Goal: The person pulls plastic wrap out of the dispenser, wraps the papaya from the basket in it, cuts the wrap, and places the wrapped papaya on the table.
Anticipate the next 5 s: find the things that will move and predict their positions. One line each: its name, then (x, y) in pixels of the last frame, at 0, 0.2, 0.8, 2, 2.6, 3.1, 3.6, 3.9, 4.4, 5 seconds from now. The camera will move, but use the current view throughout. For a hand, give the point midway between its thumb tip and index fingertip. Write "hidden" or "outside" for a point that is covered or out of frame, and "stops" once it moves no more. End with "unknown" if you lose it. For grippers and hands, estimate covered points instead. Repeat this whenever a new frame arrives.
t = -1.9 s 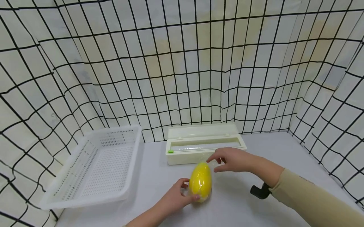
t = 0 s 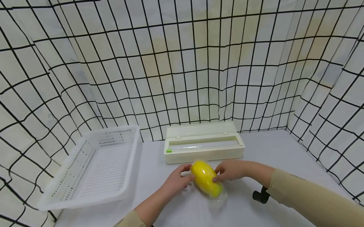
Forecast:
left hand: (187, 170) (190, 169) (192, 168) (192, 194) (201, 197) (197, 188) (197, 184) (195, 182) (193, 176) (193, 177)
right hand: (207, 179) (207, 180) (207, 183) (206, 203) (201, 196) (205, 192) (206, 183) (206, 183) (207, 177) (206, 173)

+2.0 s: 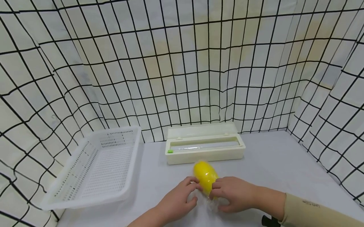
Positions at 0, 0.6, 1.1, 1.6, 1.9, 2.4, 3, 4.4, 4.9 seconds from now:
left hand: (193, 194) (202, 197) (198, 188) (198, 184) (197, 182) (194, 176) (194, 177) (186, 168) (187, 171)
right hand: (207, 203) (203, 195) (207, 192) (207, 183) (207, 183) (208, 177) (207, 173) (210, 163) (211, 171)

